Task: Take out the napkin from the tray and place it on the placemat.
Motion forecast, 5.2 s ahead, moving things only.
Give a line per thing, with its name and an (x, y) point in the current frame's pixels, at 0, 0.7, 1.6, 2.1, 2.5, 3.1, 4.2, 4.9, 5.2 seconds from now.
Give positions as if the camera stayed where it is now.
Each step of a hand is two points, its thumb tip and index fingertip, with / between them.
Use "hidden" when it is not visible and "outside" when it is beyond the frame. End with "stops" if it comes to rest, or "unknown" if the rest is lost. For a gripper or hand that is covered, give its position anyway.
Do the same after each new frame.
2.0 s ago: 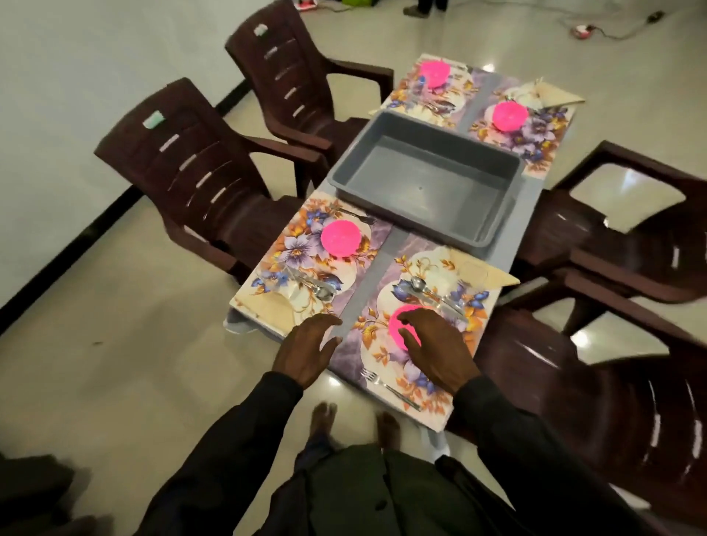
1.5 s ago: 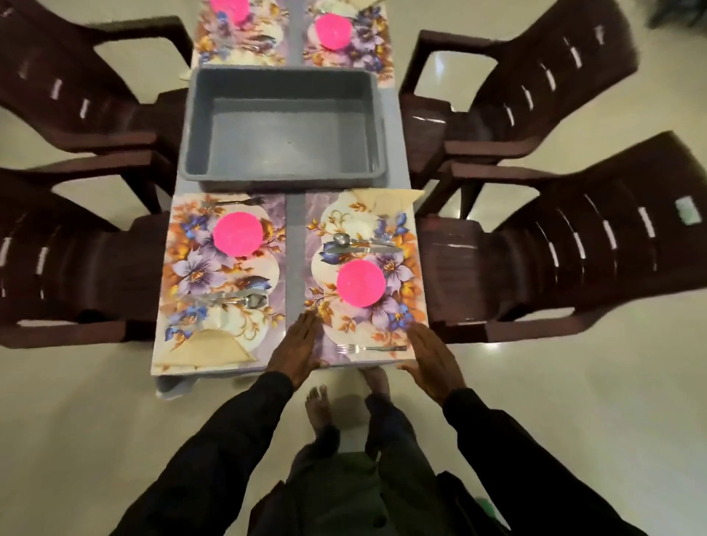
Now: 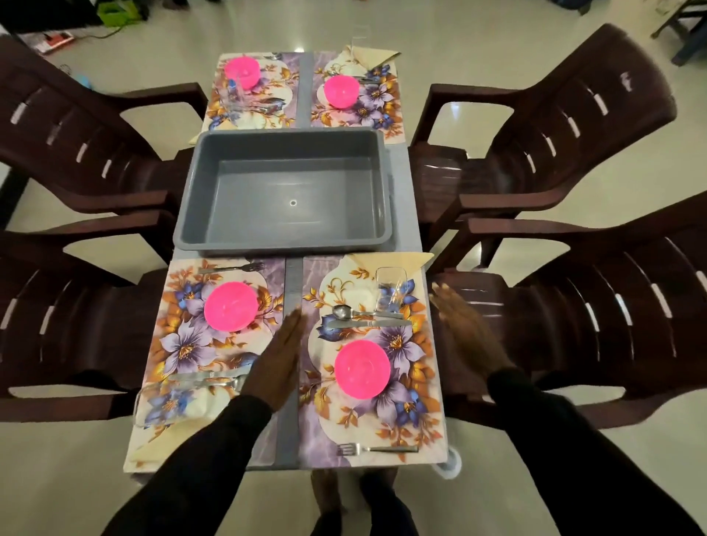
folded beige napkin: (166, 444) (166, 444) (166, 444) (166, 444) (166, 444) (166, 444) (166, 444) (179, 448) (186, 447)
left hand: (292, 356)/(303, 313) (307, 318)/(322, 281) (314, 341)/(308, 310) (321, 353)/(323, 323) (321, 355)/(327, 326) (310, 417)/(305, 381) (267, 487)/(275, 451) (169, 501)/(172, 461) (171, 501)/(182, 462)
right hand: (434, 317)/(432, 295) (401, 291)/(387, 264) (392, 311)/(392, 281) (409, 328)/(406, 320) (412, 335)/(411, 326) (354, 407)/(380, 348) (344, 455)/(342, 438) (224, 484)/(199, 459) (212, 485)/(207, 458)

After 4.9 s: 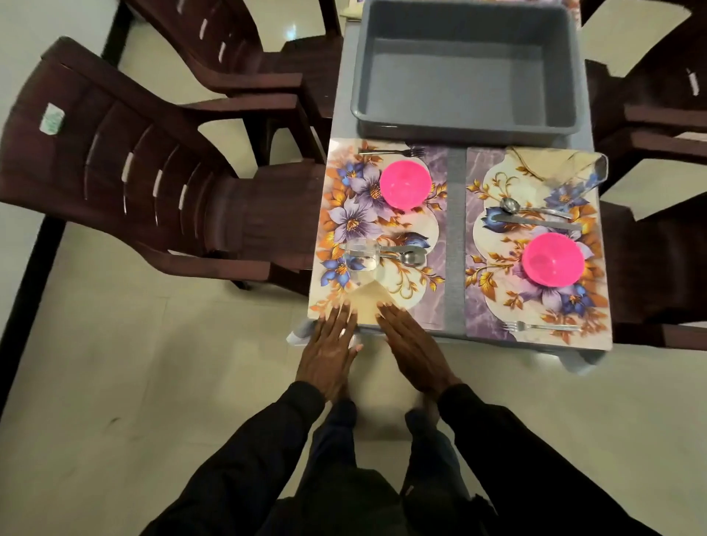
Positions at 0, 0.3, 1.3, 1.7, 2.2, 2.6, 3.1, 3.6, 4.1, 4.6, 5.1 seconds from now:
clear drinking glass: (362, 261) (362, 261) (362, 261) (362, 261) (366, 253) (370, 250) (371, 249) stops
left hand: (358, 343)/(351, 315) (360, 343)/(357, 318) (348, 340)/(344, 314) (351, 342)/(346, 314) (357, 343)/(352, 316) (348, 338)/(341, 308) (345, 333)/(339, 298) (324, 228)/(326, 203) (357, 178)/(366, 149) (366, 175)/(368, 150) (341, 199)/(342, 167)
right hand: (397, 340)/(381, 315) (392, 337)/(386, 315) (415, 282)/(388, 252) (408, 268)/(386, 240) (360, 276)/(376, 240) (365, 271)/(381, 236) (383, 275)/(397, 234) (395, 221)/(422, 168) (393, 208)/(421, 159) (399, 205)/(427, 155) (410, 199)/(424, 170)

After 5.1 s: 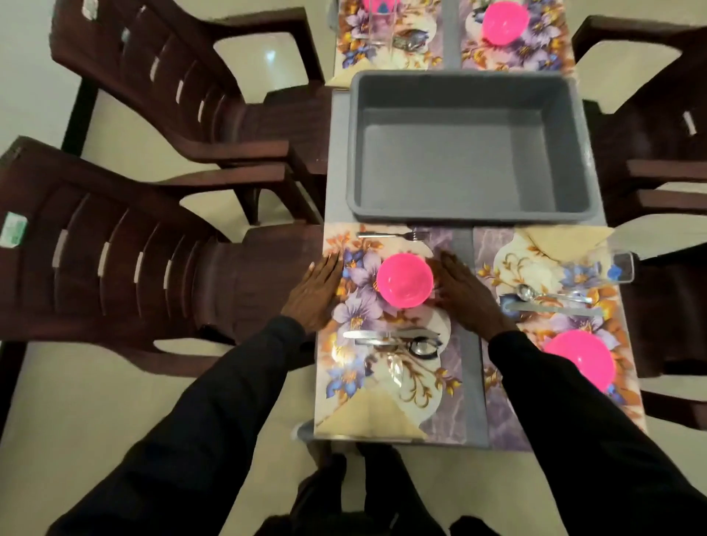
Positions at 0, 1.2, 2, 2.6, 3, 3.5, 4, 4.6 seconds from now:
left hand: (343, 297)/(342, 260) (371, 229)/(370, 193) (354, 230)/(350, 194) outside/(1, 330) outside outside outside/(16, 188) outside/(29, 176)
right hand: (420, 299)/(431, 258) (478, 247)/(496, 204) (464, 229)/(472, 207) (66, 305)/(111, 281) outside outside outside/(6, 263) outside

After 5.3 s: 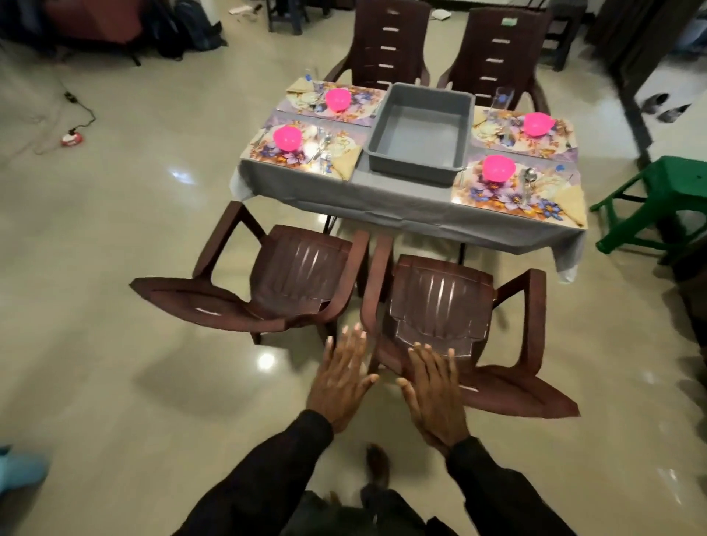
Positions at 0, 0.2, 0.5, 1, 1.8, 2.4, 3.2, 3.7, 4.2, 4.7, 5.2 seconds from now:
left hand: (373, 372)/(360, 336) (275, 339)/(263, 308) (179, 307)/(176, 286) (177, 325)/(181, 299) (162, 299)/(168, 273) (78, 199)/(96, 187) (175, 111)/(190, 108) (252, 122)/(270, 108) (262, 129)/(276, 126) (259, 125)/(275, 122) (279, 118)/(293, 115)
right hand: (402, 378)/(410, 353) (318, 356)/(329, 329) (222, 355)/(243, 322) (235, 358)/(252, 321) (198, 316)/(226, 294) (121, 196)/(156, 192) (213, 141)/(230, 145) (234, 151)/(253, 153) (239, 152)/(259, 145) (248, 134)/(257, 134) (273, 115)/(295, 125)

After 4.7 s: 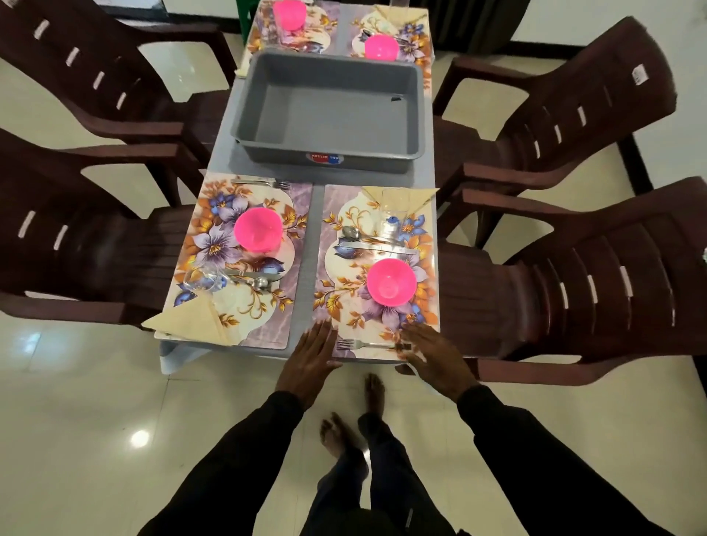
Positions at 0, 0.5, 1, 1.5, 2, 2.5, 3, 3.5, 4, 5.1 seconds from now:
folded beige napkin: (400, 200) (400, 200) (400, 200) (400, 200) (400, 200) (400, 200) (400, 200) (400, 200) (391, 196) (381, 198)
left hand: (336, 367)/(333, 331) (341, 314)/(339, 283) (346, 267)/(347, 243) (351, 276)/(352, 255) (351, 256)/(351, 231) (349, 267)/(351, 239) (346, 249)/(345, 228) (333, 238)/(343, 207) (343, 221)/(344, 201) (272, 231)/(275, 201)
right hand: (404, 353)/(401, 333) (374, 303)/(396, 255) (387, 294)/(408, 252) (413, 284)/(407, 257) (399, 271)/(399, 245) (408, 240)/(416, 218) (390, 231)/(397, 210) (417, 223)/(415, 195) (405, 225)/(398, 200) (381, 192)/(371, 174)

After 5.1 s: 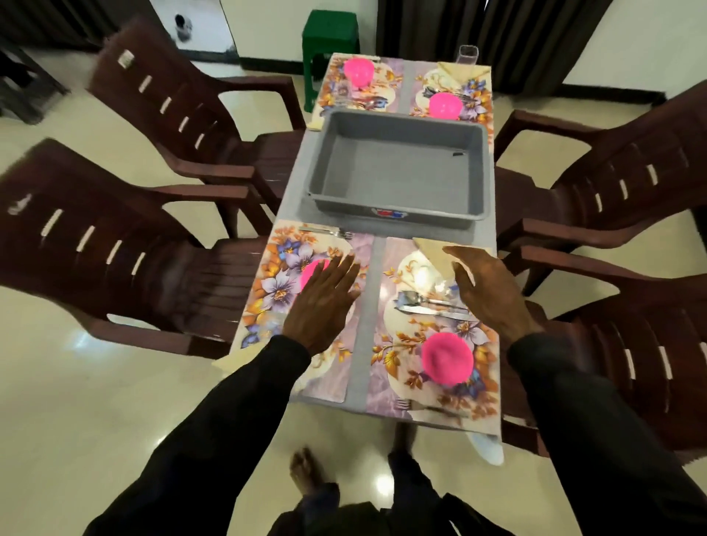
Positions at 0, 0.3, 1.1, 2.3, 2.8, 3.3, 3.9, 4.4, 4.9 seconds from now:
folded beige napkin: (234, 360) (234, 360) (260, 366) (262, 364) (262, 364) (262, 364) (262, 364) (262, 364) (279, 364)
clear drinking glass: (276, 332) (276, 332) (276, 332) (276, 332) (276, 332) (276, 332) (276, 332) (279, 329) (282, 318)
left hand: (348, 296)/(354, 269) (248, 306)/(252, 278) (237, 400)/(243, 364) (246, 340)/(266, 311) (257, 341)/(270, 311) (263, 332)/(274, 306) (263, 330)/(274, 303) (243, 367)/(251, 340) (269, 399)/(273, 370)
right hand: (458, 267)/(448, 249) (371, 317)/(365, 298) (314, 357)/(312, 321) (331, 341)/(330, 313) (324, 357)/(318, 323) (323, 341)/(322, 312) (324, 337)/(323, 313) (275, 350)/(297, 317) (278, 338)/(296, 311)

